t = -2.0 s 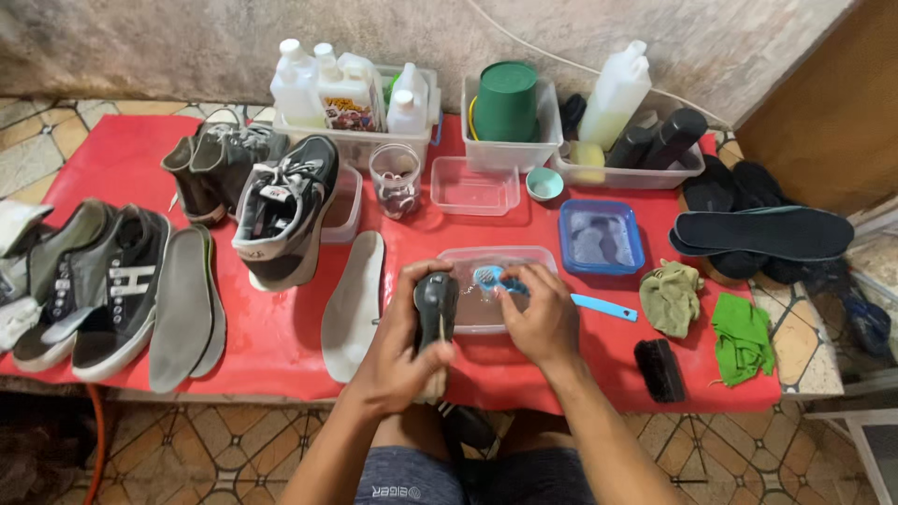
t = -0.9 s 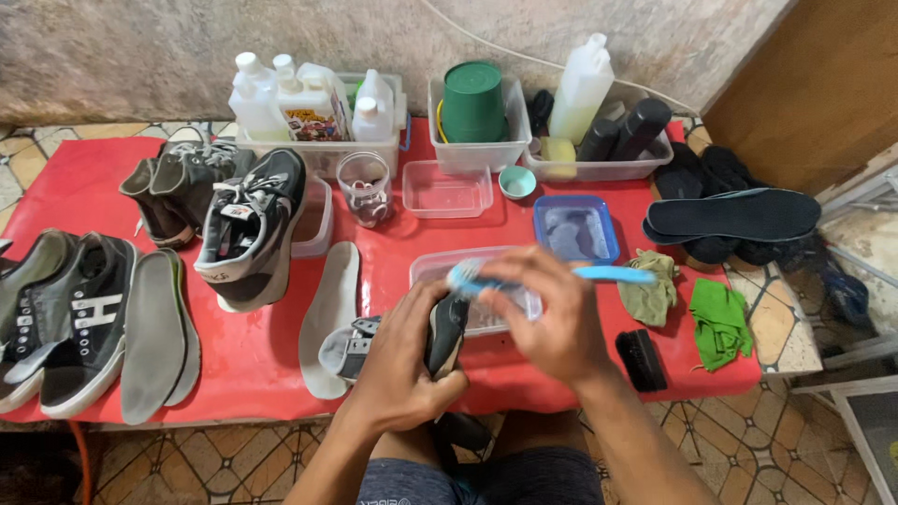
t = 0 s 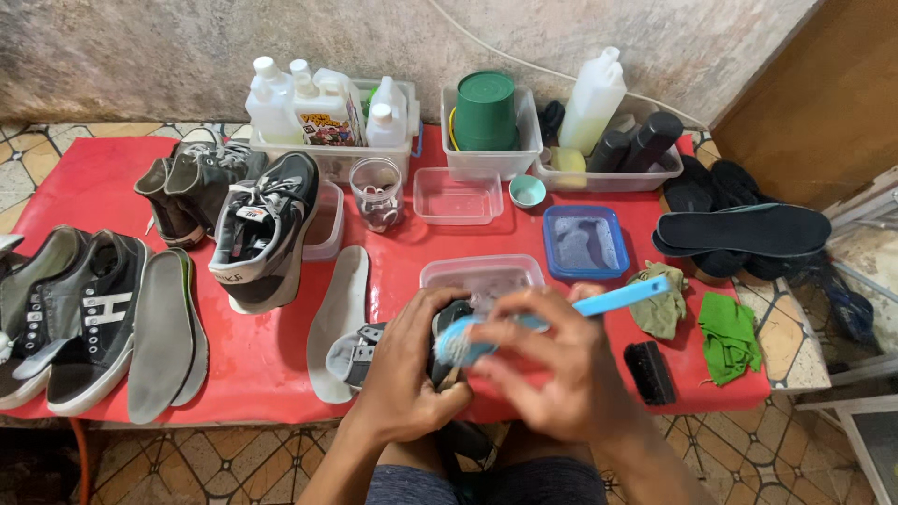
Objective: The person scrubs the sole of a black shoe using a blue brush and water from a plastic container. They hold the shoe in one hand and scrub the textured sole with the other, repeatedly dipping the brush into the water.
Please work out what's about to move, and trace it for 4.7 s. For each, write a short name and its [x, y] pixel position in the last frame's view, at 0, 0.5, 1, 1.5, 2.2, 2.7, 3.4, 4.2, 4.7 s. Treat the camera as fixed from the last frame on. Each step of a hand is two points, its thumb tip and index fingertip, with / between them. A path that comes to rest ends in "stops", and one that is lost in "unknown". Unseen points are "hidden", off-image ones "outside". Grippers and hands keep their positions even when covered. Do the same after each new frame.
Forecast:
black sneaker with studded sole: [428, 351] [428, 354] [431, 363] [419, 354] [417, 342] [412, 345] [405, 352] [402, 354] [393, 364]
blue long-handled scrub brush: [550, 316] [577, 291] [574, 293] [521, 321] [511, 299] [488, 315] [518, 301] [520, 294] [491, 321]
left hand: [459, 383]/[468, 297] [450, 392]/[459, 308] [457, 405]/[463, 318] [452, 386]/[454, 300] [399, 324]/[426, 295] [390, 311]/[429, 290] [383, 318]/[426, 299] [426, 366]/[428, 310] [405, 376]/[401, 293]
right hand: [476, 363]/[473, 331] [488, 332]/[486, 305] [478, 355]/[473, 332] [455, 369]/[451, 345] [455, 306]/[463, 284] [437, 347]/[448, 314] [449, 335]/[448, 308] [446, 328]/[446, 303] [415, 369]/[415, 330]

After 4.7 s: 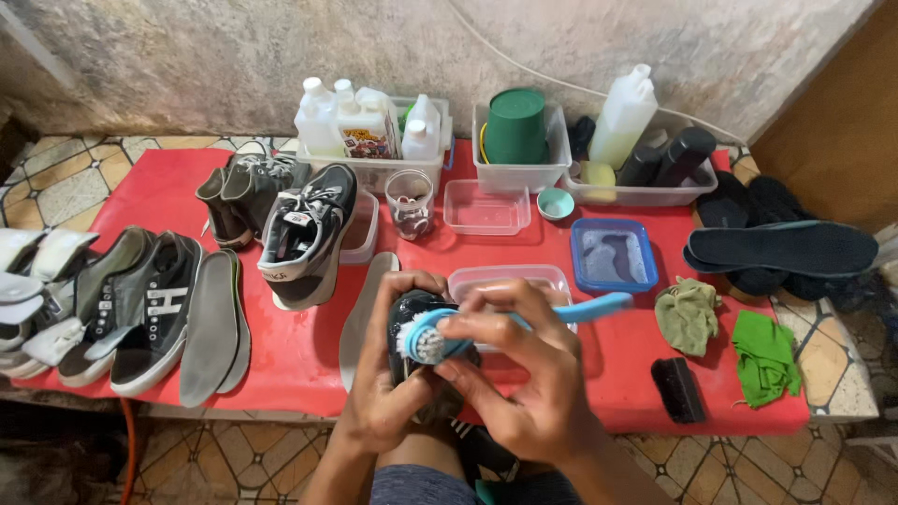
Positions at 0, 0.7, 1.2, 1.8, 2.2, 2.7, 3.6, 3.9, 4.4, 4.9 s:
black sneaker with studded sole: [421, 358] [444, 381] [443, 395] [445, 395] [454, 400] [451, 406] [439, 370] [447, 361] [446, 373] [446, 375]
blue long-handled scrub brush: [514, 321] [521, 305] [503, 325] [502, 333] [531, 321] [527, 336] [514, 353] [520, 355] [560, 301] [572, 305]
left hand: [432, 370]/[431, 293] [366, 302]/[422, 279] [393, 300]/[441, 292] [411, 307]/[455, 299] [415, 310]/[447, 308] [419, 312]/[467, 316] [365, 283]/[407, 276] [392, 329]/[418, 260] [385, 312]/[429, 306] [385, 309]/[430, 304]
right hand: [440, 363]/[442, 326] [452, 319]/[458, 298] [428, 376]/[426, 352] [445, 365]/[447, 337] [451, 364]/[452, 339] [449, 388]/[447, 360] [431, 445]/[467, 332] [426, 423]/[473, 329] [514, 317]/[501, 301] [518, 309]/[509, 286]

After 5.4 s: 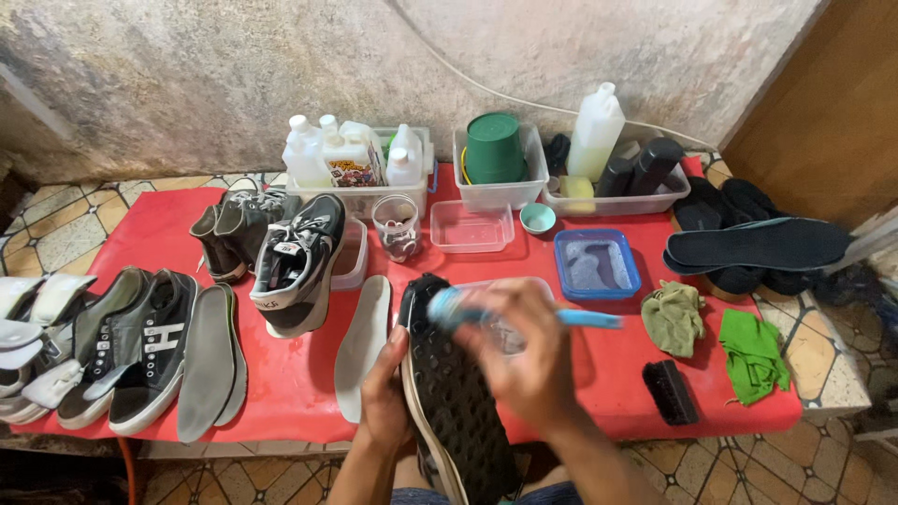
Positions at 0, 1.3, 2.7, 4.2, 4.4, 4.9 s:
black sneaker with studded sole: [452, 393] [451, 397] [439, 399] [429, 403] [431, 403] [422, 403]
blue long-handled scrub brush: [523, 314] [516, 323] [541, 324] [534, 321] [543, 310] [535, 332]
left hand: [401, 332]/[450, 320] [401, 339]/[444, 325] [383, 350]/[430, 329] [386, 331]/[437, 326] [388, 335]/[427, 328] [373, 329]/[412, 331]
right hand: [457, 328]/[463, 303] [447, 350]/[450, 326] [469, 342]/[474, 315] [458, 376]/[454, 358] [460, 363]/[455, 346] [492, 364]/[480, 330]

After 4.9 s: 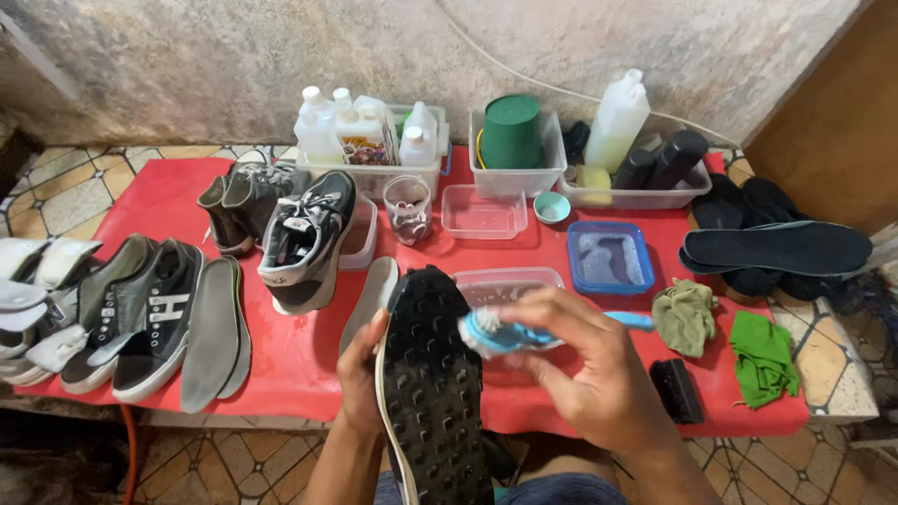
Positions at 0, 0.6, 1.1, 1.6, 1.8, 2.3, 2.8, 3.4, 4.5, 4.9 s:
black sneaker with studded sole: [429, 390] [439, 386] [450, 395] [450, 385] [445, 391] [449, 399] [448, 397] [445, 401] [440, 394] [449, 410]
blue long-handled scrub brush: [553, 325] [513, 346] [515, 330] [520, 352] [508, 362] [501, 356] [501, 359] [495, 360] [491, 373] [503, 360]
left hand: [382, 313]/[422, 318] [387, 315]/[442, 304] [395, 319]/[440, 315] [399, 341]/[429, 292] [387, 339]/[420, 291] [409, 354]/[440, 307] [416, 351]/[444, 303] [402, 353]/[436, 303] [392, 340]/[425, 300] [406, 324]/[442, 313]
right hand: [506, 355]/[496, 321] [472, 359]/[465, 314] [473, 350]/[478, 305] [477, 366]/[472, 334] [464, 381]/[466, 342] [457, 373]/[466, 331] [458, 377]/[467, 337] [456, 375]/[463, 329] [450, 405]/[452, 355] [458, 379]/[460, 337]

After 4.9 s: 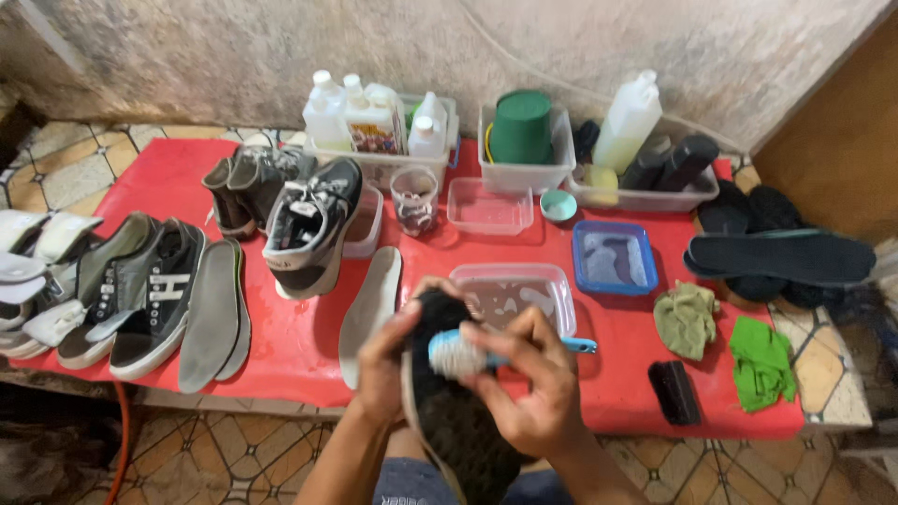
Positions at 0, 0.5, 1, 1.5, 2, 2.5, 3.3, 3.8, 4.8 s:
black sneaker with studded sole: [455, 397] [456, 393] [450, 394] [443, 390] [445, 393] [445, 392] [438, 389] stops
left hand: [415, 309]/[451, 301] [419, 308]/[456, 299] [405, 308]/[445, 296] [395, 303]/[435, 289] [389, 302]/[434, 290] [399, 301]/[442, 294] [382, 300]/[427, 291] [388, 304]/[428, 291] [390, 302]/[434, 299]
right hand: [463, 368]/[468, 326] [466, 377]/[476, 332] [467, 387]/[465, 339] [463, 393]/[458, 346] [466, 366]/[466, 319] [475, 371]/[477, 325] [468, 385]/[463, 337] [465, 387]/[468, 334] [461, 378]/[459, 328]

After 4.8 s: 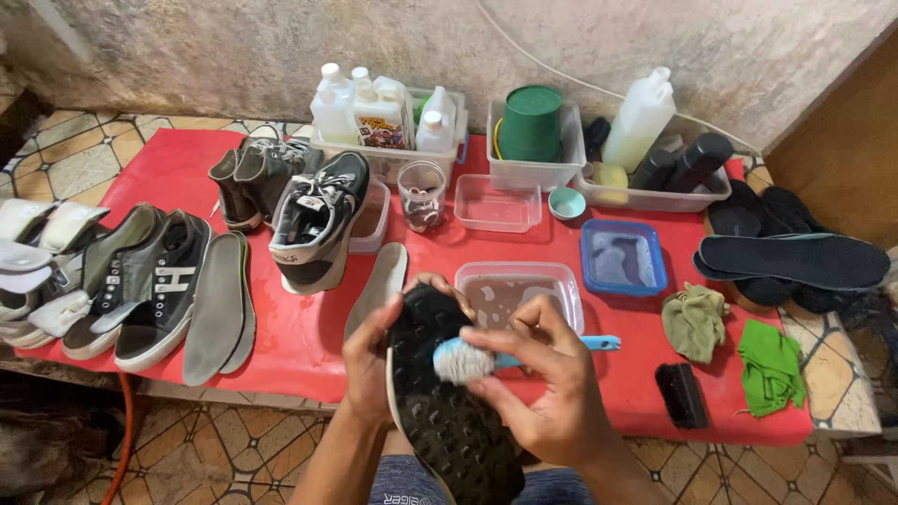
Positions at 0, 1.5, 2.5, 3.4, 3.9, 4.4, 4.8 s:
black sneaker with studded sole: [446, 396] [445, 392] [450, 347] [460, 347] [446, 331] [445, 332] [453, 353]
blue long-handled scrub brush: [523, 352] [558, 308] [569, 296] [556, 293] [521, 329] [512, 331] [530, 291]
left hand: [398, 300]/[442, 298] [388, 290]/[429, 285] [391, 264]/[416, 255] [409, 263]/[427, 260] [385, 256]/[429, 265] [399, 261]/[433, 269] [406, 271]/[432, 265]
right hand: [469, 378]/[468, 328] [542, 325]/[544, 295] [502, 304]/[505, 279] [485, 291]/[490, 270] [454, 346]/[452, 328] [441, 356]/[435, 334] [464, 295]/[464, 278]

